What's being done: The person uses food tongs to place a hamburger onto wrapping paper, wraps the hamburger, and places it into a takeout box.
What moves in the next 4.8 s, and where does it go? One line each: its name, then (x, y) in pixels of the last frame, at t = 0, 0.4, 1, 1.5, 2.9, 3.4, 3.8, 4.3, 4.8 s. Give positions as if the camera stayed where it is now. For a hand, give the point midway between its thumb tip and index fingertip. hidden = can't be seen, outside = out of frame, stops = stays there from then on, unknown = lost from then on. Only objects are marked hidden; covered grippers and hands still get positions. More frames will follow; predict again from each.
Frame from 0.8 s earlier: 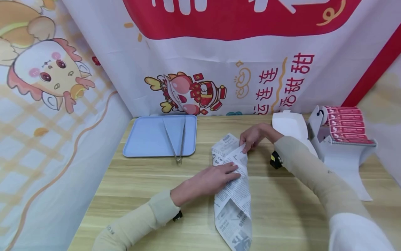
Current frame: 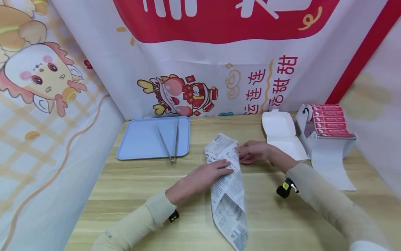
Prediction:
left hand: (225, 173) (226, 171) (206, 160) (207, 164) (211, 162) (211, 160) (210, 160) (206, 150) (203, 150)
right hand: (233, 151) (227, 156) (228, 158) (227, 157) (228, 153) (226, 150) (226, 149) (214, 171) (214, 176)

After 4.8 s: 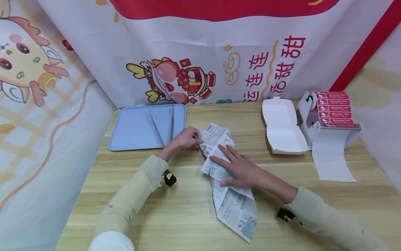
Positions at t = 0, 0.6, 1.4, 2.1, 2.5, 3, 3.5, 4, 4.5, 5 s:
left hand: (199, 142) (198, 150) (197, 167) (199, 148) (205, 149) (219, 161) (225, 165) (228, 169) stops
right hand: (211, 170) (207, 168) (218, 178) (213, 170) (219, 163) (220, 163) (235, 140) (224, 143) (227, 143) (227, 145)

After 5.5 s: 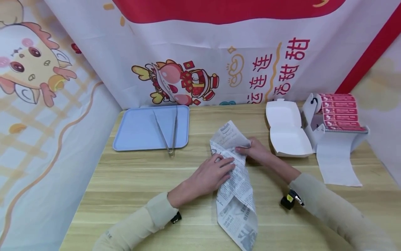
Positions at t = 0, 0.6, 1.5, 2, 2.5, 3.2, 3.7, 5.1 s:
left hand: (230, 171) (229, 171) (226, 166) (216, 142) (219, 148) (220, 142) (223, 143) (219, 148)
right hand: (231, 145) (230, 145) (226, 168) (225, 174) stops

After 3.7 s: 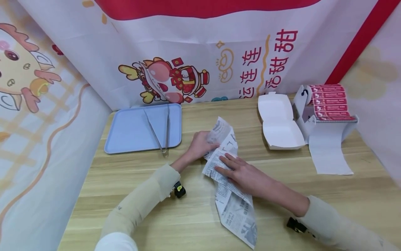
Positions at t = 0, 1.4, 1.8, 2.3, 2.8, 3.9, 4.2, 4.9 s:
left hand: (215, 141) (212, 146) (210, 150) (209, 155) (208, 158) (217, 153) stops
right hand: (218, 174) (217, 174) (217, 174) (218, 175) (217, 175) (219, 172) (229, 155) (223, 146)

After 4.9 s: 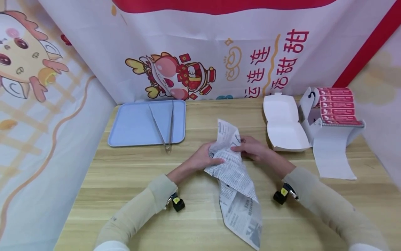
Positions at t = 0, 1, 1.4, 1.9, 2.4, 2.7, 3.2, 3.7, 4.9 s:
hamburger in newspaper-print wrapping paper: (234, 173) (236, 175) (236, 179) (234, 181) (232, 182) (233, 183) (231, 183) (232, 186) (236, 184)
left hand: (223, 152) (218, 154) (224, 162) (224, 165) (228, 168) (228, 169) (230, 176) (226, 182) (224, 184)
right hand: (227, 145) (227, 146) (232, 153) (239, 159) (244, 167) (247, 171) (249, 175) (249, 180) (238, 190)

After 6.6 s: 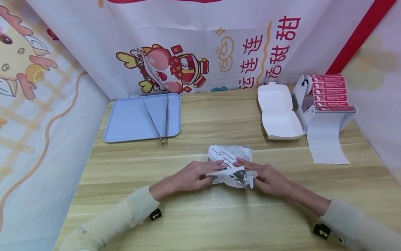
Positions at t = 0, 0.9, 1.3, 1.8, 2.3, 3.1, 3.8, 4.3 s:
hamburger in newspaper-print wrapping paper: (231, 167) (231, 164) (231, 164) (230, 164) (231, 163) (227, 158) (220, 150) (219, 148)
left hand: (217, 174) (216, 157) (221, 162) (227, 166) (228, 165) (228, 156) (226, 153) (225, 152)
right hand: (238, 173) (243, 158) (245, 157) (241, 163) (238, 168) (231, 161) (276, 134) (333, 119)

